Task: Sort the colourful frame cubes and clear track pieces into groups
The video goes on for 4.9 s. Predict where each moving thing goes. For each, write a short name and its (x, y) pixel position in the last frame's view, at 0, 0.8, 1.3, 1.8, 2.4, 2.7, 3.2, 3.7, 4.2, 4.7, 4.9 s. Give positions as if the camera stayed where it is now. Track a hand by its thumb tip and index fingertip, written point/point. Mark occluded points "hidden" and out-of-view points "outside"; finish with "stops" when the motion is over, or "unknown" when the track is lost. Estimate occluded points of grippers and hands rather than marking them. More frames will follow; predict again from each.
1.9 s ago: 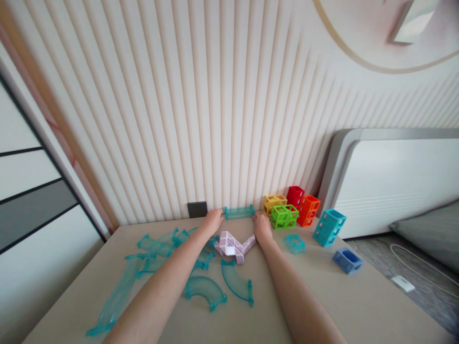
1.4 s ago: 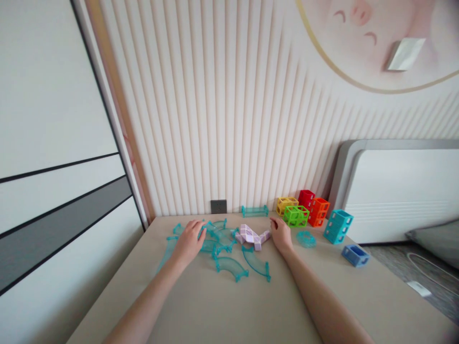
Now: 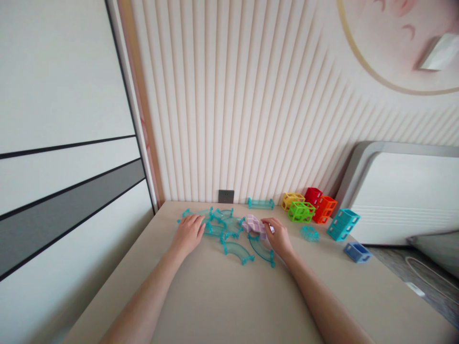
straight clear teal track: (197, 229) (197, 229) (197, 229) (197, 229) hidden hidden hidden hidden hidden (215, 240) (225, 243)
left hand: (205, 224)/(207, 218) (225, 244)/(232, 233) (213, 237)/(223, 235) (206, 236)/(218, 233) (208, 235)/(215, 236) (206, 236)/(216, 234) (205, 237)/(217, 235) (204, 235)/(214, 235) (208, 236)/(214, 235) (217, 243)/(217, 235) (224, 249)/(226, 239)
right hand: (266, 223)/(260, 223) (263, 225)/(257, 224) (263, 225)/(257, 225) (262, 225)/(256, 225) (262, 225)/(257, 225) (257, 231)/(250, 227) (232, 261)/(229, 262) (235, 261)/(234, 265) (235, 258)/(234, 262) (235, 255)/(231, 254) (234, 256)/(228, 239)

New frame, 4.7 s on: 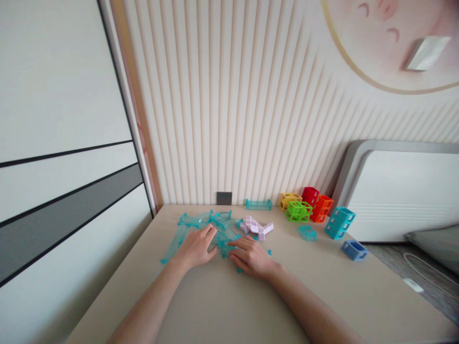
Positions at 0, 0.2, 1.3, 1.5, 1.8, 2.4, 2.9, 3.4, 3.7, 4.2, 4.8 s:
straight clear teal track: (213, 243) (223, 246) (236, 227) (240, 221) (253, 203) (261, 201) stops
left hand: (215, 246)/(215, 238) (222, 252)/(224, 241) (223, 236)/(221, 220) (227, 230)/(227, 216) (240, 210)/(239, 199) (251, 203)/(250, 196) (249, 204)/(248, 199) (249, 203)/(247, 206) (249, 205)/(246, 208) (248, 206)/(246, 210) (223, 205)/(225, 208)
right hand: (233, 258)/(228, 256) (232, 258)/(225, 241) (254, 225)/(253, 217) (258, 220)/(256, 216) (268, 206)/(264, 203) (274, 202)/(273, 200) (273, 203)/(270, 200) (272, 203)/(270, 202) (273, 203)/(271, 202) (273, 204)/(270, 203) (279, 203)/(274, 198)

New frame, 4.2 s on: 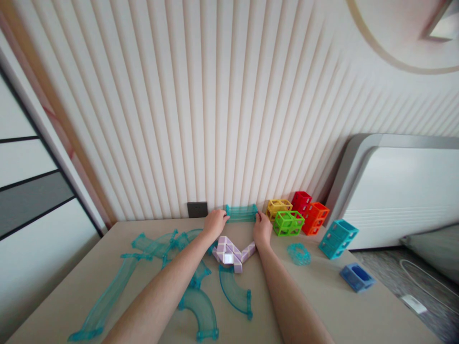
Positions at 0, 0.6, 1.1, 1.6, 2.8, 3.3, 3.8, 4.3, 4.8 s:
straight clear teal track: (150, 246) (150, 246) (150, 246) (150, 246) hidden (155, 237) (159, 230) (158, 231) (164, 235)
long wavy clear teal track: (110, 294) (110, 294) (110, 294) (110, 294) (110, 294) (110, 294) (127, 314) outside hidden
left hand: (228, 217)/(226, 222) (189, 225)/(193, 226) (173, 273)/(182, 257) (139, 255)/(146, 246) unknown
right hand: (258, 213)/(255, 211) (264, 215)/(258, 208) (203, 277)/(192, 274) (199, 281)/(193, 277) (199, 283)/(193, 279) (198, 284)/(191, 280) stops

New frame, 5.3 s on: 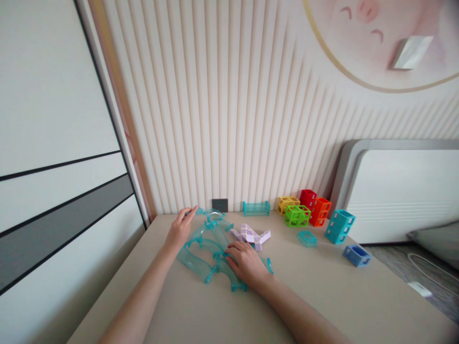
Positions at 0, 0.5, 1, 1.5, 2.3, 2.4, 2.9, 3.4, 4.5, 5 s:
straight clear teal track: (204, 216) (197, 217) (195, 217) (197, 213) (229, 220) (234, 219) (254, 203) stops
left hand: (189, 217)/(198, 207) (184, 211)/(186, 203) (184, 212)/(187, 203) (181, 208)/(183, 199) (216, 215)/(214, 209) (221, 217)/(219, 209) (242, 207)/(242, 200) (244, 205)/(245, 198) (245, 209)/(244, 208) (246, 209)/(245, 212)
right hand: (227, 258)/(224, 254) (228, 258)/(224, 254) (228, 258)/(225, 255) (229, 258)/(225, 254) (246, 233)/(242, 224) (251, 228)/(248, 219) (269, 204)/(267, 201) (271, 204)/(269, 200) (271, 207)/(267, 205) (271, 207)/(267, 205)

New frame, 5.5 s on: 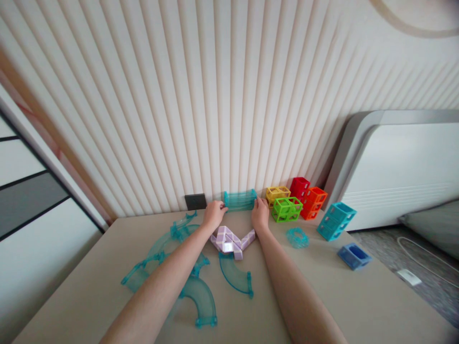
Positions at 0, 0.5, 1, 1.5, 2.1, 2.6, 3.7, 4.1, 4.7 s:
pink and white snake puzzle: (230, 243) (230, 243) (230, 243) (230, 243) (211, 252) (204, 247) stops
curved clear teal track: (184, 222) (184, 222) (184, 222) (184, 222) (184, 222) (182, 223) (172, 220) (178, 220) (201, 242)
curved clear teal track: (234, 275) (234, 275) (234, 275) (234, 275) (223, 287) (218, 290) stops
left hand: (227, 209)/(227, 209) (222, 207)/(224, 205) (171, 224)/(176, 221) (168, 242)/(175, 234) (167, 246)/(176, 238) (167, 249)/(179, 233) (163, 243)/(170, 240) (159, 242)/(164, 238) (172, 255)/(181, 249)
right hand: (257, 201)/(251, 199) (258, 203)/(253, 197) (262, 214)/(255, 208) (246, 228)/(239, 224) (227, 242)/(218, 238) (224, 247)/(214, 244) (223, 246)/(214, 243) (223, 245)/(216, 242) (214, 265)/(212, 241)

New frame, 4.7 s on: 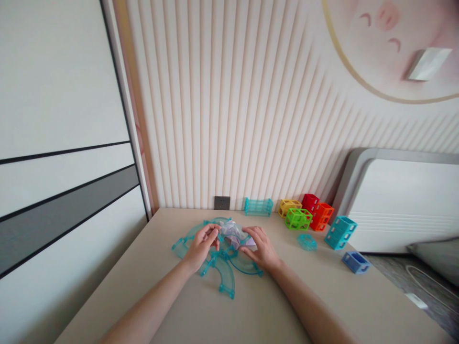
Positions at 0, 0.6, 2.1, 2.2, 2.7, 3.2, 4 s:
curved clear teal track: (195, 230) (195, 230) (195, 230) (195, 230) (197, 229) (197, 226) (198, 217)
left hand: (218, 230)/(220, 230) (216, 232)/(217, 225) (188, 229)/(190, 229) (186, 230)/(186, 232) (197, 237)/(189, 239) (193, 232)/(187, 229) (190, 224)/(186, 215)

